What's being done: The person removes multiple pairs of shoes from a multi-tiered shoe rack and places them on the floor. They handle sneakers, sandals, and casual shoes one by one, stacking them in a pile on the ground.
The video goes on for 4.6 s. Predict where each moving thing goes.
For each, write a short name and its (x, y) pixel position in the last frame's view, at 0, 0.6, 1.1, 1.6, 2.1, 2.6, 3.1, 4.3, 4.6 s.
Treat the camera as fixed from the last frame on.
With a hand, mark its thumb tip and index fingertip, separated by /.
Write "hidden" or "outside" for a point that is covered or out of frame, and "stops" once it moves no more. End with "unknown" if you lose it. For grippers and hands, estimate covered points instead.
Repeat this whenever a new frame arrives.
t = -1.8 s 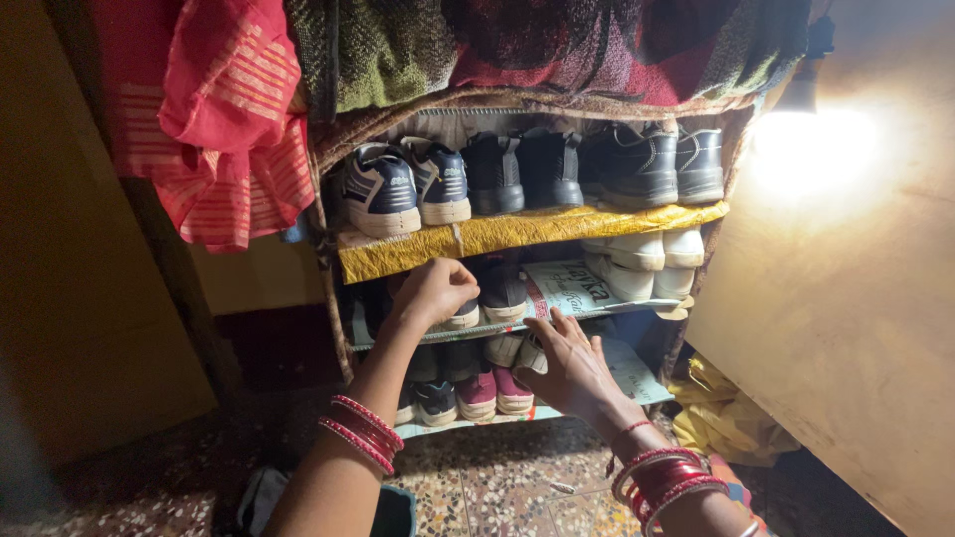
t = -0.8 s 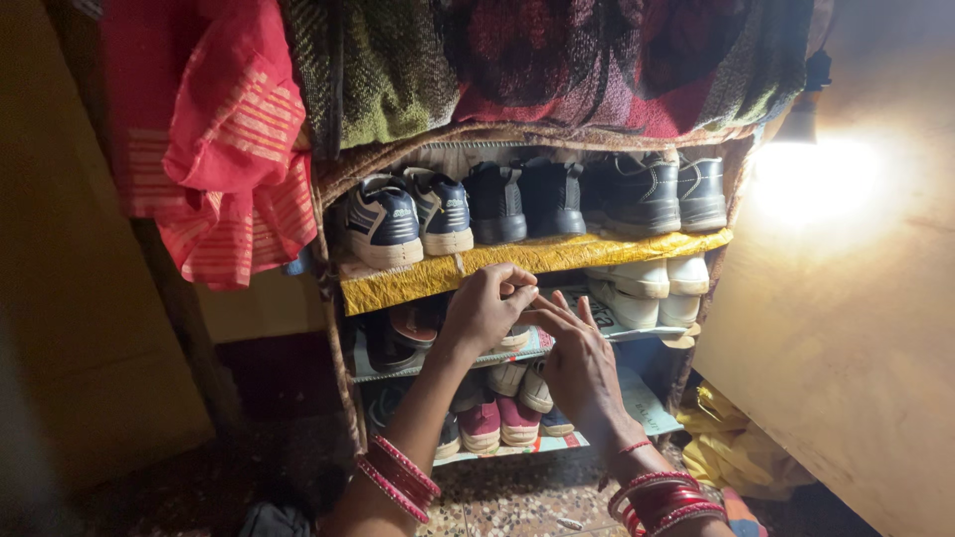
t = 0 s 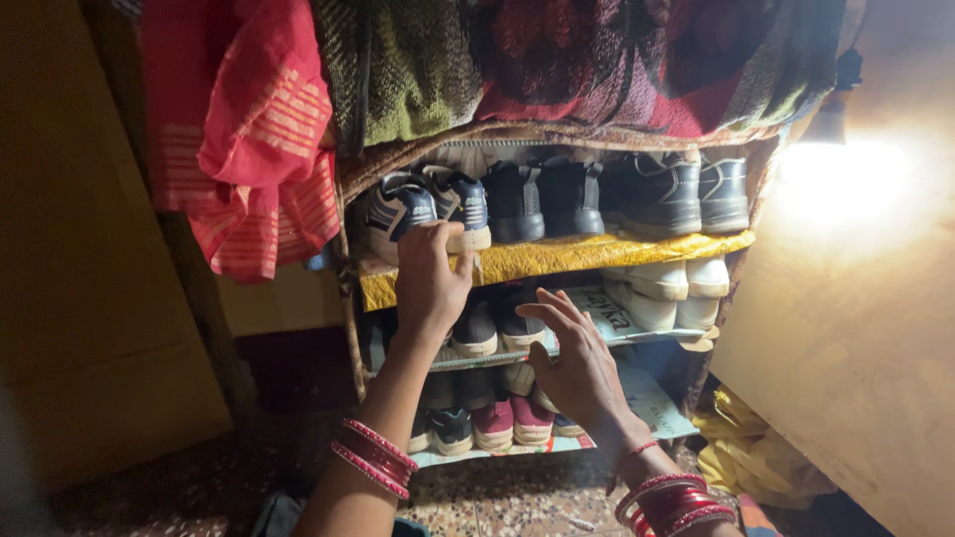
navy and white sneaker: (395, 212) (395, 212) (395, 212) (395, 212) (388, 214) (384, 219) (381, 234) (571, 409) (603, 454)
navy and white sneaker: (461, 209) (461, 209) (461, 209) (461, 209) (454, 214) (447, 217) (467, 243) (645, 422) (668, 473)
left hand: (471, 251)/(455, 227) (462, 251)/(422, 204) (444, 253)/(402, 204) (439, 244)/(399, 192) (426, 248)/(413, 199) (429, 247)/(407, 197) (437, 258)/(416, 218) (604, 376)/(581, 329) (631, 424)/(612, 394)
right hand: (537, 348)/(523, 307) (500, 353)/(500, 299) (489, 323)/(505, 277) (448, 291)/(465, 240) (453, 227)/(455, 174) (449, 245)/(447, 198) (469, 252)/(478, 218) (631, 390)/(643, 364) (655, 448)/(668, 428)

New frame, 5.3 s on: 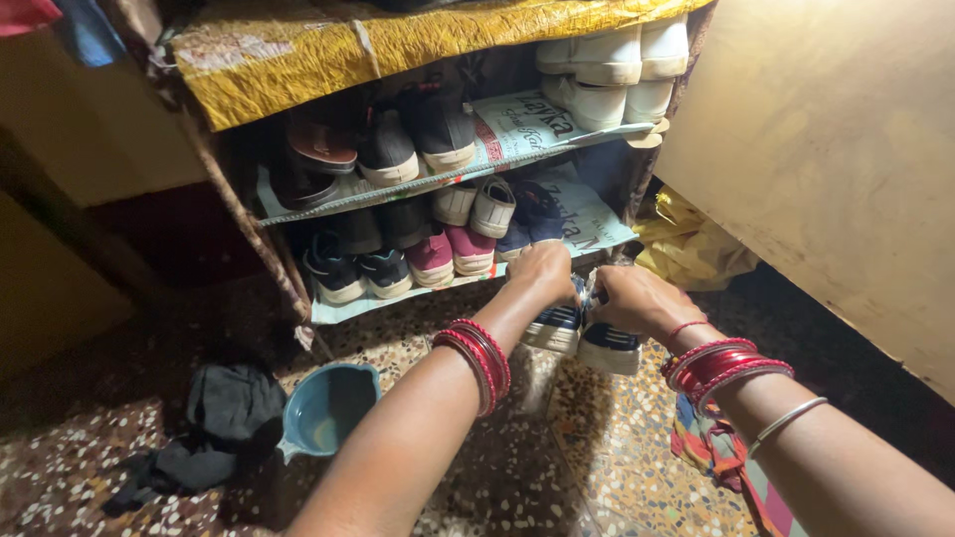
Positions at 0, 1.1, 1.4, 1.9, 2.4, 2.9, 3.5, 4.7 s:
navy and white sneaker: (555, 316) (574, 300) (575, 299) (560, 302) (573, 296) stops
navy and white sneaker: (609, 331) (612, 306) (612, 303) (609, 302) (622, 278) stops
left hand: (578, 305)/(557, 273) (586, 301)/(577, 289) (589, 303)/(580, 292) (572, 318)/(576, 316) (568, 255)/(571, 252) (517, 134)/(521, 126) (470, 7)/outside outside
right hand: (594, 315)/(604, 303) (611, 307)/(618, 293) (613, 310)/(618, 294) (612, 323)/(613, 315) (578, 249)/(580, 240) (533, 137)/(534, 111) outside outside

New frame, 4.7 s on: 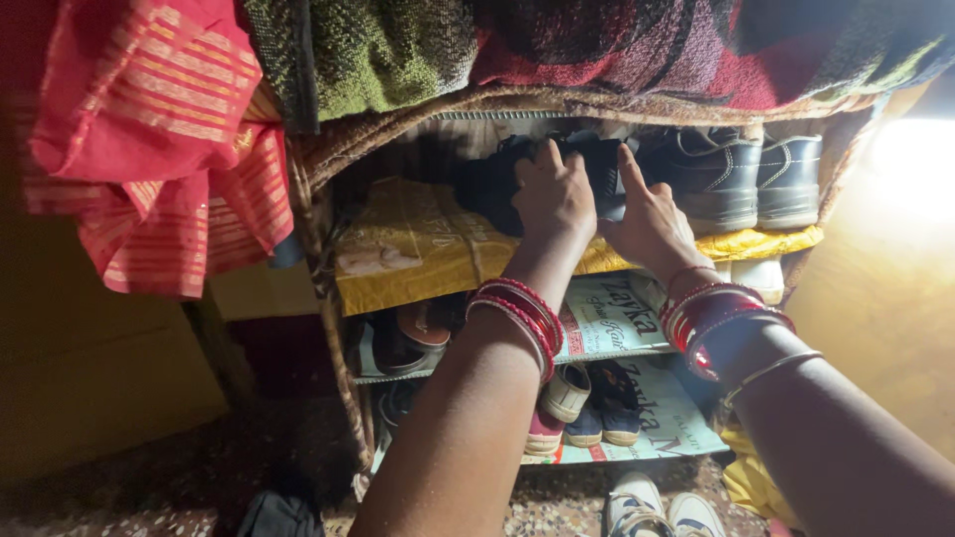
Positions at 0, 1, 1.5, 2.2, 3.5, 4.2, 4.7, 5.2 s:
all-black knit shoe: (504, 185) (504, 173) (522, 170) (532, 212) (572, 371) outside outside outside
all-black knit shoe: (600, 179) (594, 180) (621, 199) (629, 202) (698, 370) outside outside outside
left hand: (579, 186)/(572, 160) (561, 210)/(548, 169) (570, 208)/(550, 179) (606, 237)/(567, 205) (694, 492)/(675, 434) outside/(634, 503) outside outside
right hand: (598, 229)/(627, 144) (596, 210)/(628, 141) (623, 184)/(650, 151) (623, 240)/(662, 189) (741, 424)/(764, 419) outside outside outside

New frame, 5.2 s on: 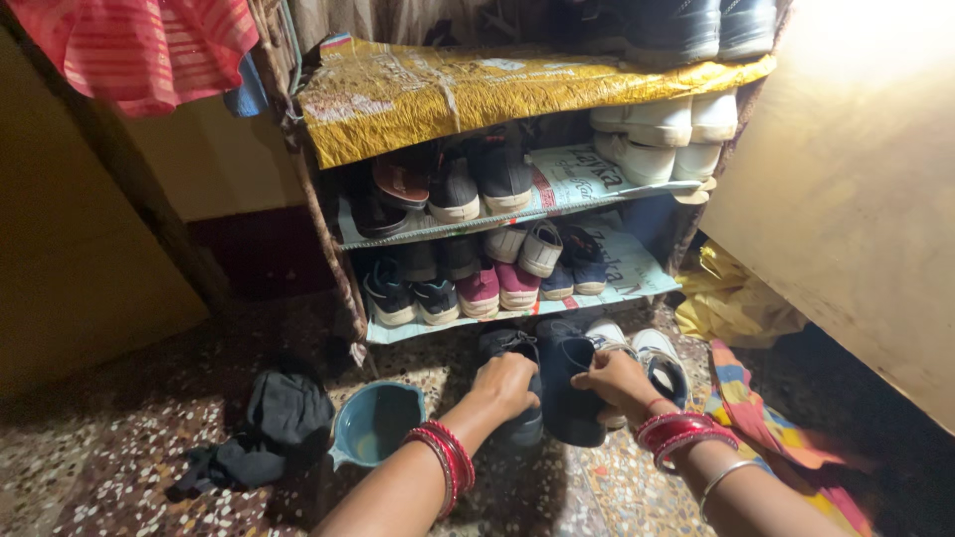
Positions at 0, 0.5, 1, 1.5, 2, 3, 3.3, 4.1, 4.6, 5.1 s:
all-black knit shoe: (512, 385) (509, 373) (507, 379) (534, 317) stops
all-black knit shoe: (569, 382) (562, 375) (559, 384) (571, 324) stops
black leather sneaker with white stitching: (664, 30) (664, 30) (664, 30) (664, 30) (664, 30) (664, 30) (664, 30) (664, 30) (684, 1) (676, 7)
black leather sneaker with white stitching: (748, 28) (748, 28) (748, 28) (748, 28) (748, 28) (748, 28) (748, 28) outside outside (749, 3)
left hand: (533, 405)/(531, 380) (529, 400)/(525, 383) (518, 406)/(521, 396) (543, 364)/(547, 343) (583, 205)/(584, 184) (612, 62)/(598, 32) (601, 56)/(583, 21) outside outside outside
right hand: (574, 381)/(594, 382) (567, 384)/(584, 385) (569, 404)/(570, 401) (560, 326)/(560, 320) (602, 188)/(599, 182) (712, 14)/outside outside (707, 9)/outside (718, 24)/outside outside

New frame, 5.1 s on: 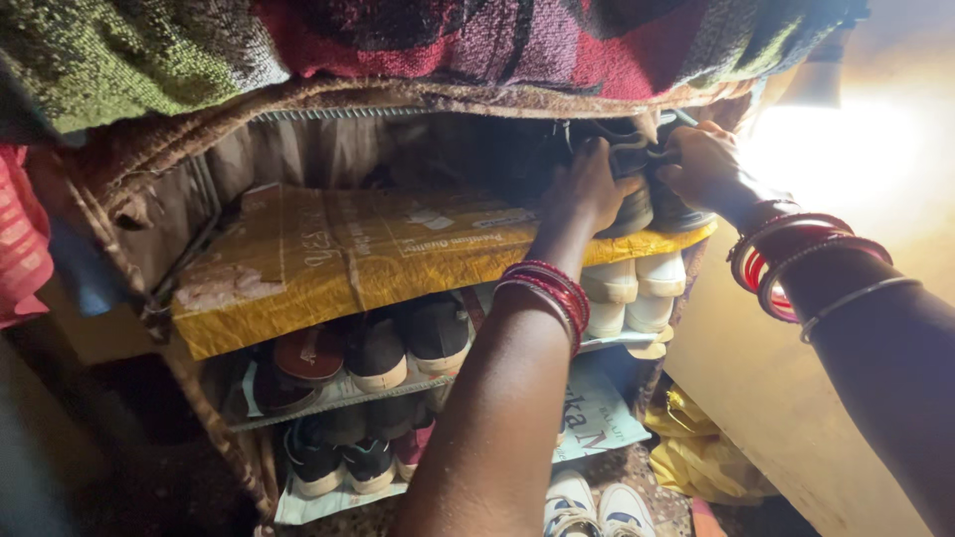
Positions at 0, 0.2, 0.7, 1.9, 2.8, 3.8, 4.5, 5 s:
black leather sneaker with white stitching: (612, 173) (614, 174) (591, 177) (573, 217) outside outside outside outside
black leather sneaker with white stitching: (680, 176) (682, 178) (682, 188) (667, 190) outside outside outside outside
left hand: (640, 185)/(602, 144) (637, 185)/(598, 140) (638, 171)/(609, 154) (639, 250)/(548, 155) outside outside outside outside
right hand: (663, 175)/(670, 155) (666, 175)/(676, 155) (670, 194)/(692, 156) (647, 241)/(678, 206) outside outside outside outside

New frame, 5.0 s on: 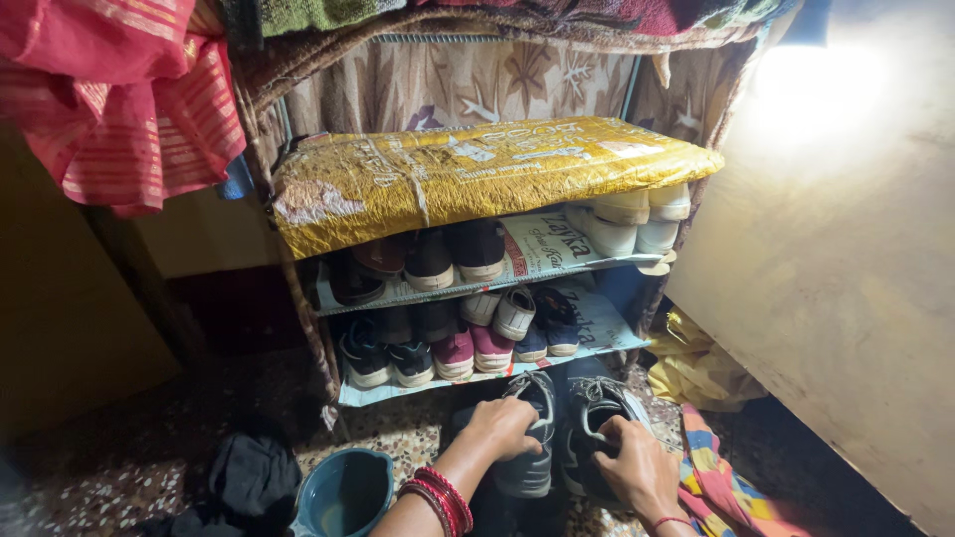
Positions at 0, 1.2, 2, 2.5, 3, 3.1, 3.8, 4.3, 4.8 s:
yellow plastic sack shelf liner: (489, 172) (489, 172) (491, 152) (491, 141) (497, 146) (503, 149) (494, 150) stops
left hand: (537, 453)/(524, 433) (470, 238)/(452, 221) (445, 199)/(424, 162) (442, 195)/(390, 155) (450, 215)/(416, 169) (451, 222)/(421, 178) (422, 223)/(405, 177) (426, 234)/(420, 198) (427, 260)/(440, 208)
right hand: (597, 455)/(606, 433) (551, 297)/(563, 259) (530, 211)/(531, 190) (542, 186)/(543, 167) (578, 136)/(573, 121) (570, 154)/(569, 137) (567, 195)/(570, 169) (565, 193)/(564, 173) (530, 242)/(540, 206)

